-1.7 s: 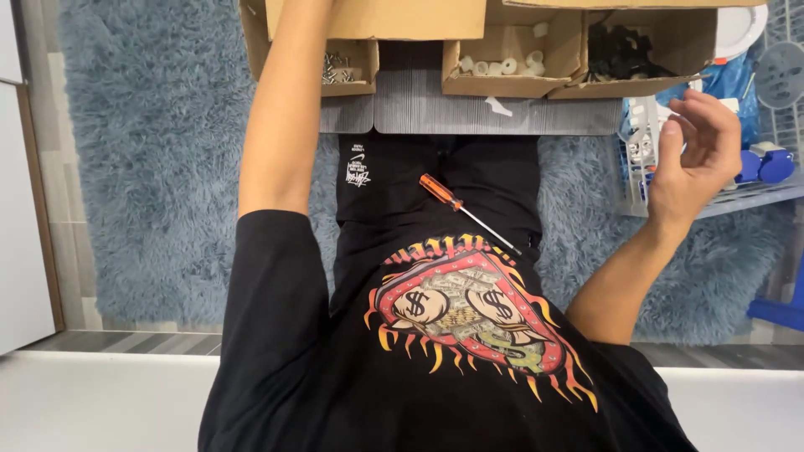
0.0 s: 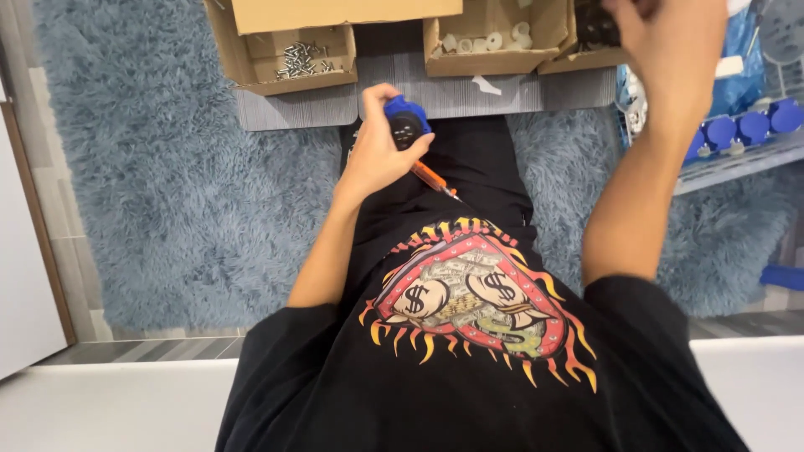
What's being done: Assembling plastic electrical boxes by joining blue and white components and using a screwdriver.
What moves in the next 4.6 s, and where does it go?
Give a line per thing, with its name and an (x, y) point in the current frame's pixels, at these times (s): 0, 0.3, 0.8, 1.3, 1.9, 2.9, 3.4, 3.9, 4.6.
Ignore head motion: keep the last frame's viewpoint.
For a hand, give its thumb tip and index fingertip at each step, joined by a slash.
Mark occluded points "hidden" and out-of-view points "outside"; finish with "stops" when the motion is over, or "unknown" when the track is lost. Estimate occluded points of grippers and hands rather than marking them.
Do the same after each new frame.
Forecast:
blue socket cover with black core: (406, 122) (431, 110) (434, 102) (432, 101) (436, 103) (435, 107) stops
black rubber gasket: hidden (570, 88) (462, 104) (436, 127) (437, 104) (435, 105) stops
left hand: (430, 138)/(397, 99) (445, 134)/(434, 79) (446, 128)/(428, 76) (426, 135)/(430, 134) (419, 116)/(424, 115) (421, 115)/(426, 114) (424, 119)/(425, 117) (424, 125)/(426, 126) (442, 134)/(421, 79)
right hand: outside/(633, 1) (583, 75)/(608, 73) (476, 103)/(477, 102) (454, 111)/(455, 112) (453, 109)/(456, 104) (448, 111)/(447, 110) (446, 112)/(448, 109) (452, 114)/(451, 117) (456, 119)/(450, 121)

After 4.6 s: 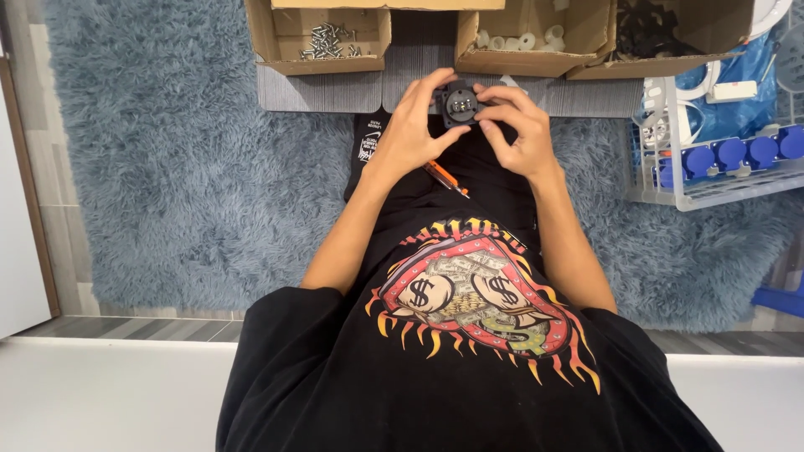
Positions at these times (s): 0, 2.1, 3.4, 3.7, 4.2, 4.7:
blue socket cover with black core: (459, 104) (443, 150) (463, 169) (466, 169) (447, 177) (435, 171)
black rubber gasket: (459, 104) (445, 150) hidden hidden hidden hidden
white plastic box housing: hidden hidden (495, 169) (498, 165) (471, 164) (458, 155)
left hand: (467, 130)/(452, 73) (435, 167)/(442, 123) (465, 198)/(463, 155) (468, 200)/(462, 159) (450, 194)/(453, 124) (449, 178)/(452, 148)

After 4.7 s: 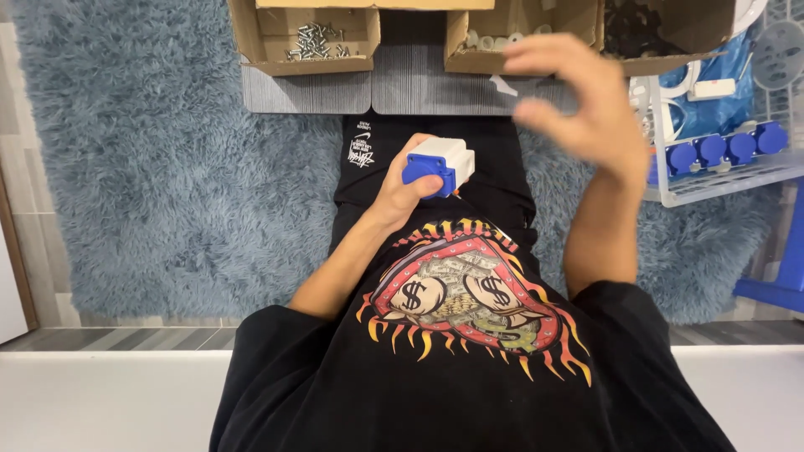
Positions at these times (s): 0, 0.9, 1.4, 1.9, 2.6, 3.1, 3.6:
blue socket cover with black core: (427, 175) (418, 165) (418, 167) (414, 163) (422, 167) (431, 177) (441, 191)
white plastic box housing: (450, 158) (448, 157) (447, 158) (443, 154) (437, 145) (437, 149) (439, 159)
left hand: (441, 181)/(442, 150) (425, 166)/(445, 142) (422, 165)/(442, 143) (420, 163)/(438, 141) (438, 174)/(429, 135) (450, 190)/(429, 137) (462, 208)/(431, 142)
right hand: (512, 114)/(505, 72) (492, 23)/(517, 32) unknown

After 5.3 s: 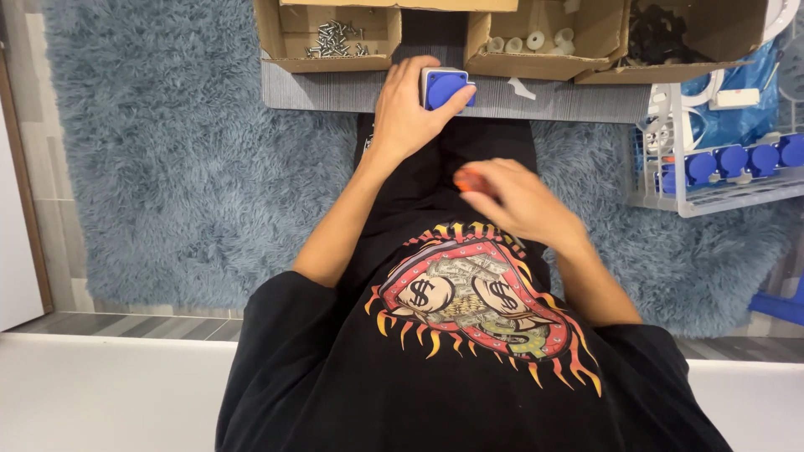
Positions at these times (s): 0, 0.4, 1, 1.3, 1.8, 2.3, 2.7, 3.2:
orange-handled screwdriver: (492, 197) (596, 150) (410, 44) (394, 35) (431, 37) (544, 73) (562, 96) (580, 95)
white plastic box housing: (428, 88) (426, 90) (429, 98) (432, 107) stops
small metal screw: hidden hidden hidden hidden (342, 19) (391, 54) (408, 90) (436, 111)
left hand: (469, 94)/(438, 68) (465, 98)/(434, 62) (459, 110)/(433, 70) (467, 108)/(429, 82) (456, 119)/(411, 88) (387, 90)/(373, 65) (416, 95)/(412, 81) (434, 115)/(434, 110)
right hand: (469, 195)/(466, 177) (713, 168)/(770, 116) (455, 58)/(486, 29) (426, 47)/(449, 20) (488, 39)/(516, 19) (630, 73)/(639, 65) (657, 87)/(662, 74) (671, 87)/(712, 41)

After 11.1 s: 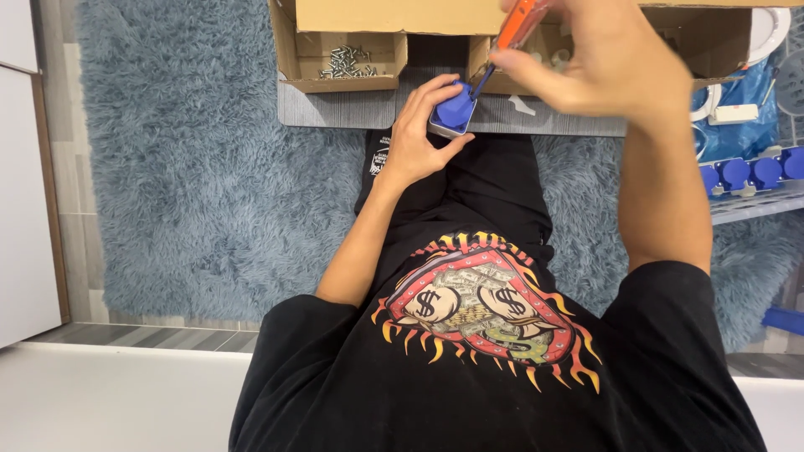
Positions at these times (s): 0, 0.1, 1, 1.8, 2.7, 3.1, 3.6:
orange-handled screwdriver: hidden (500, 52) (502, 47) (554, 7) (412, 42) (470, 64) (552, 142)
white plastic box housing: (446, 127) (446, 126) (446, 129) (448, 127) (440, 122) (444, 114) (440, 112)
small metal screw: hidden hidden hidden hidden hidden (359, 47) (418, 119)
left hand: (472, 135)/(458, 90) (473, 135)/(458, 89) (477, 135)/(456, 90) (482, 128)/(454, 87) (466, 117)/(446, 89) (473, 127)/(439, 86) (402, 132)/(405, 110)

